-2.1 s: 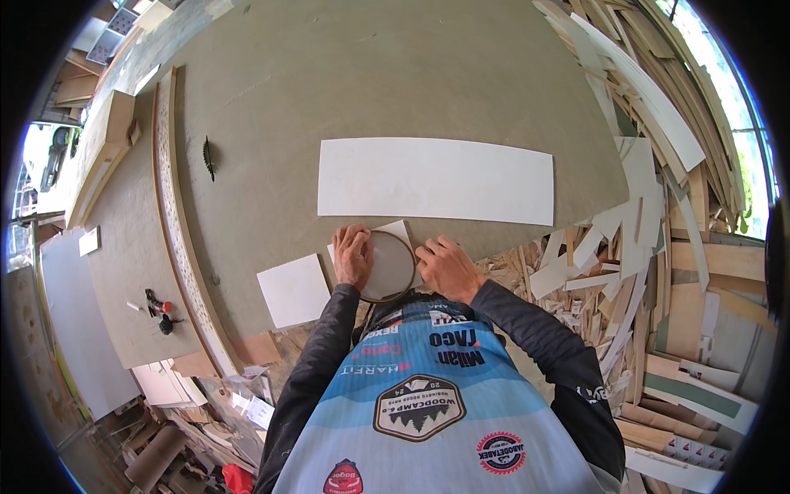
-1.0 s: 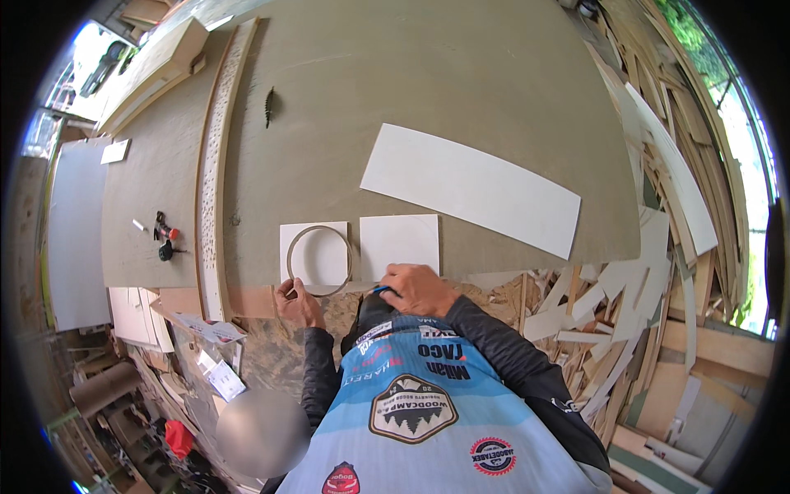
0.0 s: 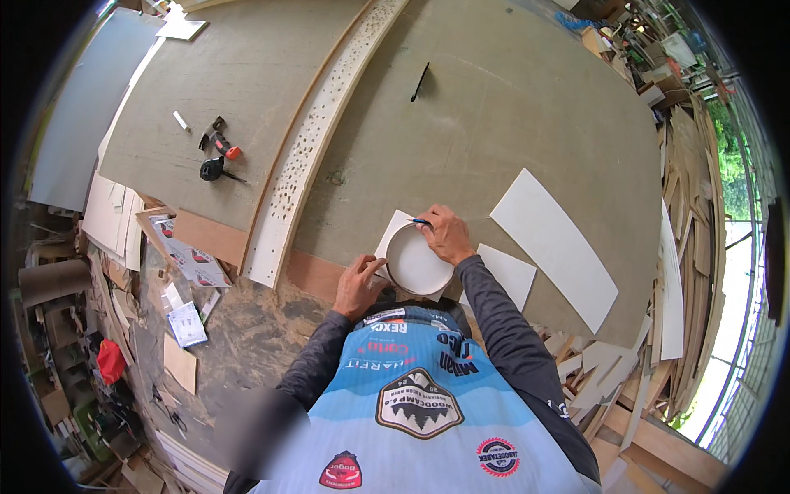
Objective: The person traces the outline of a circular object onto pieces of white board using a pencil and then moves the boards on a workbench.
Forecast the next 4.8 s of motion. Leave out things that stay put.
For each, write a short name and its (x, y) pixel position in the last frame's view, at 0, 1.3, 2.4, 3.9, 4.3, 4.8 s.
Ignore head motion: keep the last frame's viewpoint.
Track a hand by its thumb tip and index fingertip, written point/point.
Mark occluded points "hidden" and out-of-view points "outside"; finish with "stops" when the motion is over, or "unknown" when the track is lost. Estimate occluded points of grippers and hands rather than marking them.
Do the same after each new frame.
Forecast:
blue pencil: (421, 222) (435, 221) (441, 226) (447, 234) (447, 237) (453, 236)
left hand: (390, 285)/(385, 261) (402, 282)/(407, 249) (397, 284)/(400, 258) (391, 290)/(397, 265) stops
right hand: (420, 226)/(420, 222) (433, 223)/(434, 219) (440, 231)/(440, 225) (446, 238)/(443, 231) stops

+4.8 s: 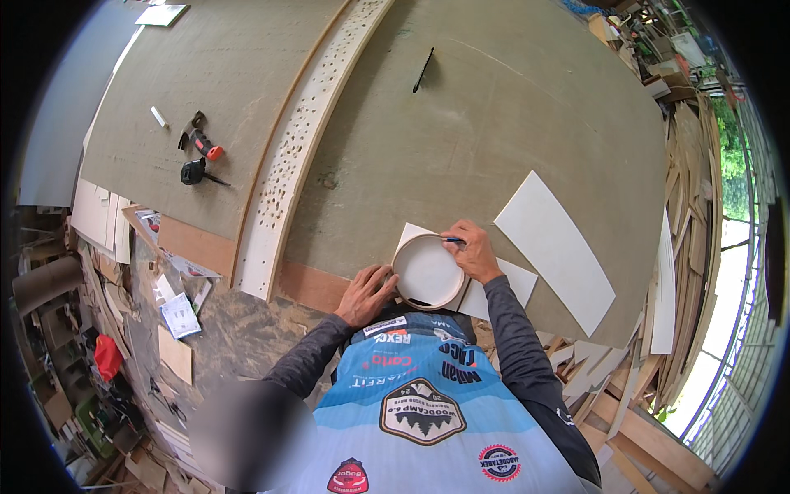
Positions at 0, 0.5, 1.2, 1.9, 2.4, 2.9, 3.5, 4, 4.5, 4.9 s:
blue pencil: (453, 240) (454, 240) (452, 239) (453, 238) (448, 238) (448, 238) (449, 239) (441, 217) hidden hidden
left hand: (390, 297)/(397, 276) (392, 297)/(397, 276) (395, 298)/(397, 275) (392, 298)/(396, 276) (395, 295)/(396, 273) (394, 294)/(408, 265) (411, 285)/(414, 263) (418, 282)/(417, 263) (420, 287)/(418, 267) (423, 288)/(421, 267)
right hand: (447, 245)/(445, 237) (447, 245)/(445, 237) (444, 243)/(445, 237) (442, 244)/(443, 237) (440, 244)/(442, 237) (440, 243)/(441, 236) (440, 244)/(443, 237) (447, 219)/(446, 218) (413, 233)/(413, 233) (392, 246)/(397, 246)

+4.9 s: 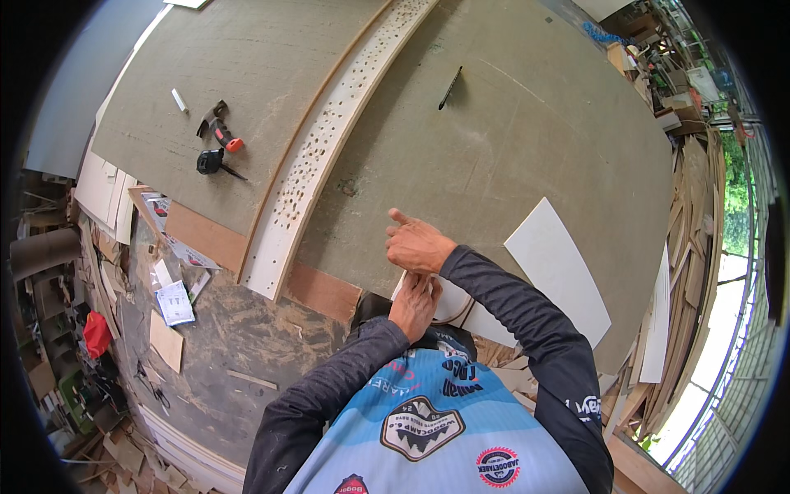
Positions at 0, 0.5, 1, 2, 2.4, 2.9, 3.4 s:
blue pencil: hidden hidden hidden hidden hidden (468, 246) (459, 292)
left hand: (428, 302)/(428, 281) (429, 299)/(429, 279) (426, 297)/(426, 279) (427, 297)/(426, 278) (425, 298)/(426, 279) (425, 293)/(426, 276) (389, 264)/(388, 247)
right hand: (403, 258)/(408, 259) (419, 249)/(420, 249) (450, 238)/(452, 244) (431, 244)/(433, 247) (409, 260)/(408, 260) (474, 244)/(474, 246) (458, 292)/(466, 293)

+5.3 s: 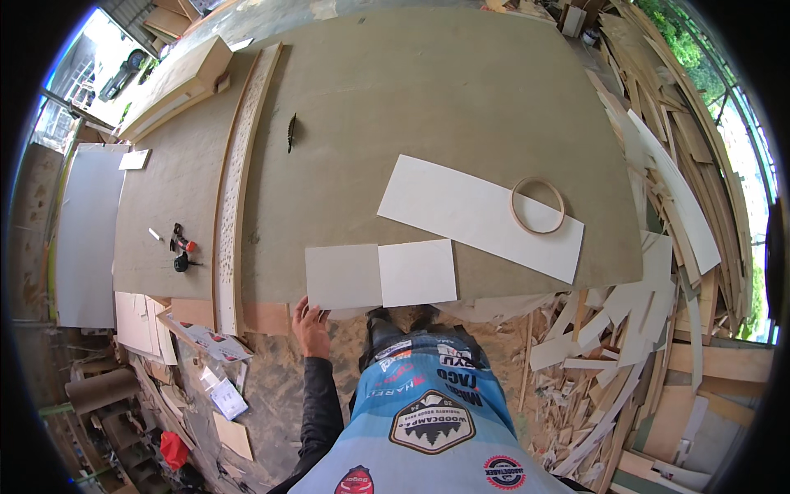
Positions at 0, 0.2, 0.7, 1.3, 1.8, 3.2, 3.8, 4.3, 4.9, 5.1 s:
thin wooden ring: (538, 206) (538, 206) (538, 206) (537, 202) (586, 213) stops
square white board: (343, 277) (343, 278) (346, 281) (346, 279) (343, 281) (342, 287) (334, 222) (334, 180) (322, 152) (320, 148)
long white rectangular board: (484, 216) (484, 216) (484, 216) (480, 210) (541, 186) (551, 190) stops
left hand: (314, 308)/(307, 296) (316, 310)/(309, 298) (332, 316)/(315, 301) (374, 313)/(381, 259) (377, 310)/(372, 256) (325, 311)/(323, 307) (327, 249)/(323, 247) (285, 249)/(278, 244) (237, 301)/(228, 303) (236, 302)/(228, 303)
right hand: (484, 394)/(486, 390) (481, 387)/(483, 382) (498, 365)/(496, 358) (507, 268)/(519, 206) (541, 233)/(572, 201) (560, 245)/(570, 243) (337, 265)/(354, 207) (342, 222)/(352, 166) (338, 189)/(335, 140) (338, 185)/(332, 137)

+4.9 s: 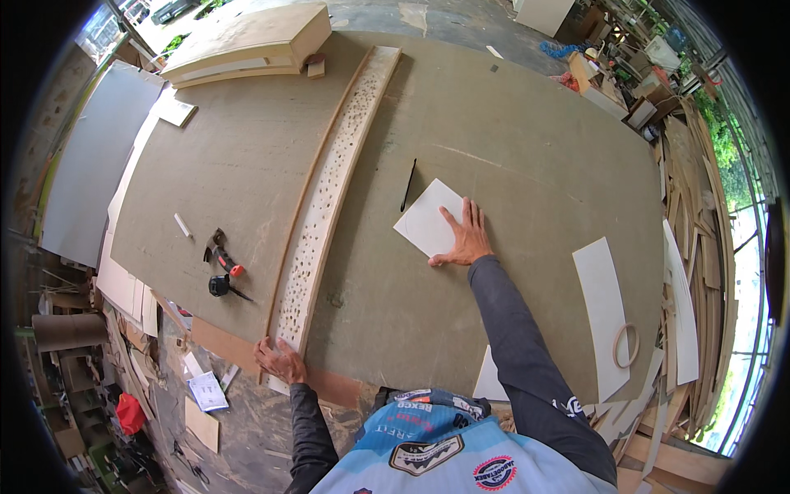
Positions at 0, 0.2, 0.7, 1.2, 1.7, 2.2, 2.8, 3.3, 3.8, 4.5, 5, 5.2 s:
square white board: (433, 220) (432, 214) (430, 215) (428, 216) hidden hidden (430, 211) (430, 209) (431, 206) (433, 197) stops
left hand: (279, 342)/(267, 340) (279, 342)/(267, 340) (326, 289)/(319, 266) (331, 240)/(333, 214) stops

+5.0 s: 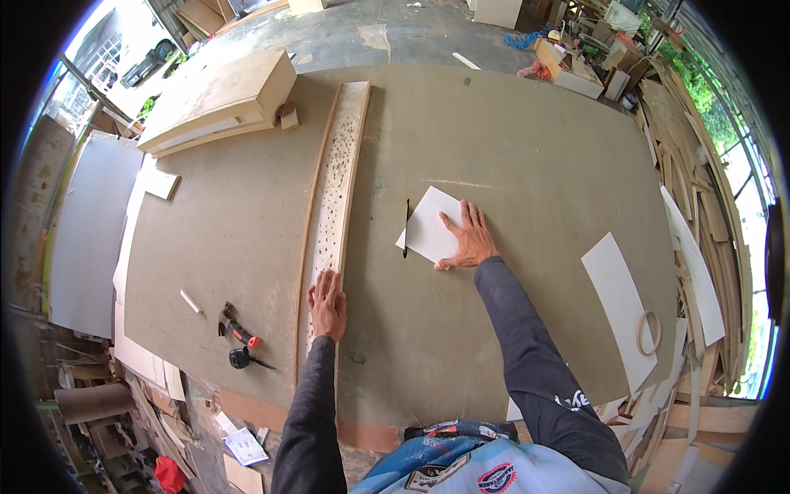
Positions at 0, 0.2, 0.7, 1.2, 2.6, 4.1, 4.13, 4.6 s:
square white board: (433, 226) (434, 228) (440, 248) (435, 242) stops
right hand: (440, 266)/(442, 211) (442, 269)/(443, 214) (453, 289)/(439, 232) (459, 281)/(432, 226) stops

